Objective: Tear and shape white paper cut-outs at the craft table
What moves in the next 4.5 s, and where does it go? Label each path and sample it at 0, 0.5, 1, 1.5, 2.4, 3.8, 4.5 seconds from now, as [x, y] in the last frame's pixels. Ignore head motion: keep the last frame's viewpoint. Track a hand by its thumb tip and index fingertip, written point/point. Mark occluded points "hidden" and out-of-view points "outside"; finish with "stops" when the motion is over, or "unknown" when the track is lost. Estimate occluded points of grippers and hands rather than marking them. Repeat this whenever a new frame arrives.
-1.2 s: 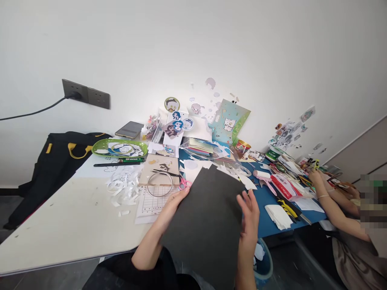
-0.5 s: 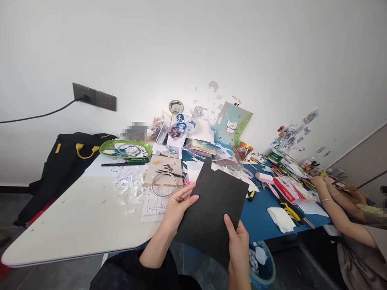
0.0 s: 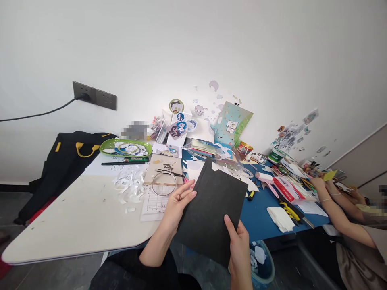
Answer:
whole black paper sheet: [213, 214] [247, 230] [234, 233] [233, 229] [245, 209] [249, 213] [229, 224]
black paper sheet with cut-out edge: [207, 164] [202, 189] [214, 212] [206, 208] [210, 193] [202, 207] [209, 213]
left hand: [197, 191]/[194, 180] [192, 182]/[191, 175] [205, 201]/[207, 206] [200, 200]/[199, 190] [206, 202]/[207, 199] [188, 197]/[190, 195] [198, 199]/[199, 193]
right hand: [229, 213]/[228, 207] [266, 227]/[264, 226] [261, 230]/[251, 215] [261, 230]/[250, 215] [248, 231]/[228, 216] [279, 228]/[278, 223] [249, 224]/[247, 215]

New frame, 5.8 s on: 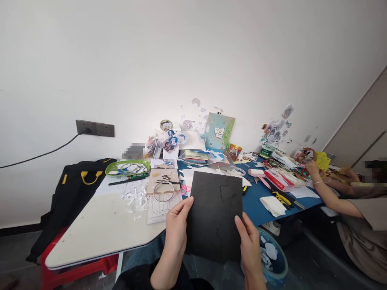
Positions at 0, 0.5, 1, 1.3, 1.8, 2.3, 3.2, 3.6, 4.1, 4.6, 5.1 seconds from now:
whole black paper sheet: [223, 217] [221, 219] [217, 192] [208, 191] [206, 190] [200, 195] stops
black paper sheet with cut-out edge: [207, 213] [206, 215] [209, 191] [202, 186] [201, 182] [197, 191] stops
clear plastic sleeve of coloured papers: [201, 156] [201, 156] [201, 156] [201, 156] [201, 156] [206, 155] [208, 153] stops
left hand: [194, 198]/[195, 197] [194, 199]/[193, 196] [193, 186]/[192, 187] [200, 192]/[204, 190] [203, 190]/[203, 190] [194, 167]/[195, 164] unknown
right hand: [238, 213]/[231, 203] [227, 213]/[222, 207] [222, 183]/[219, 183] [213, 181]/[217, 178] [211, 180]/[209, 179] [196, 158]/[196, 158] [203, 159]/[200, 153] stops

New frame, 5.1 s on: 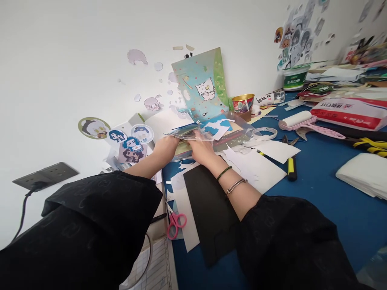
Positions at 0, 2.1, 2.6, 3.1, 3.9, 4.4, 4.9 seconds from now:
cream paper sheet with cut edge: hidden hidden hidden [184, 150] outside outside outside
clear plastic sleeve of coloured papers: [200, 133] [200, 131] [201, 131] [199, 134] [189, 146] stops
left hand: [173, 144]/[179, 141] [174, 134]/[179, 136] [175, 133]/[179, 136] [186, 140]/[185, 134] unknown

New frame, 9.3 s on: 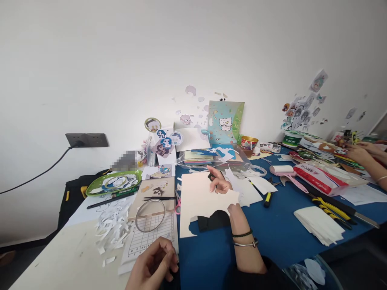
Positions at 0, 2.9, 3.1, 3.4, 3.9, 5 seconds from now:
small white paper cut-out: hidden [157, 176] [154, 178] [136, 189] [137, 197] [135, 198]
right hand: [211, 185]/[212, 193] [156, 177]/[161, 177] [157, 178]/[157, 179] [148, 188]/[138, 193] [142, 195]/[143, 191] [138, 199]/[133, 199]

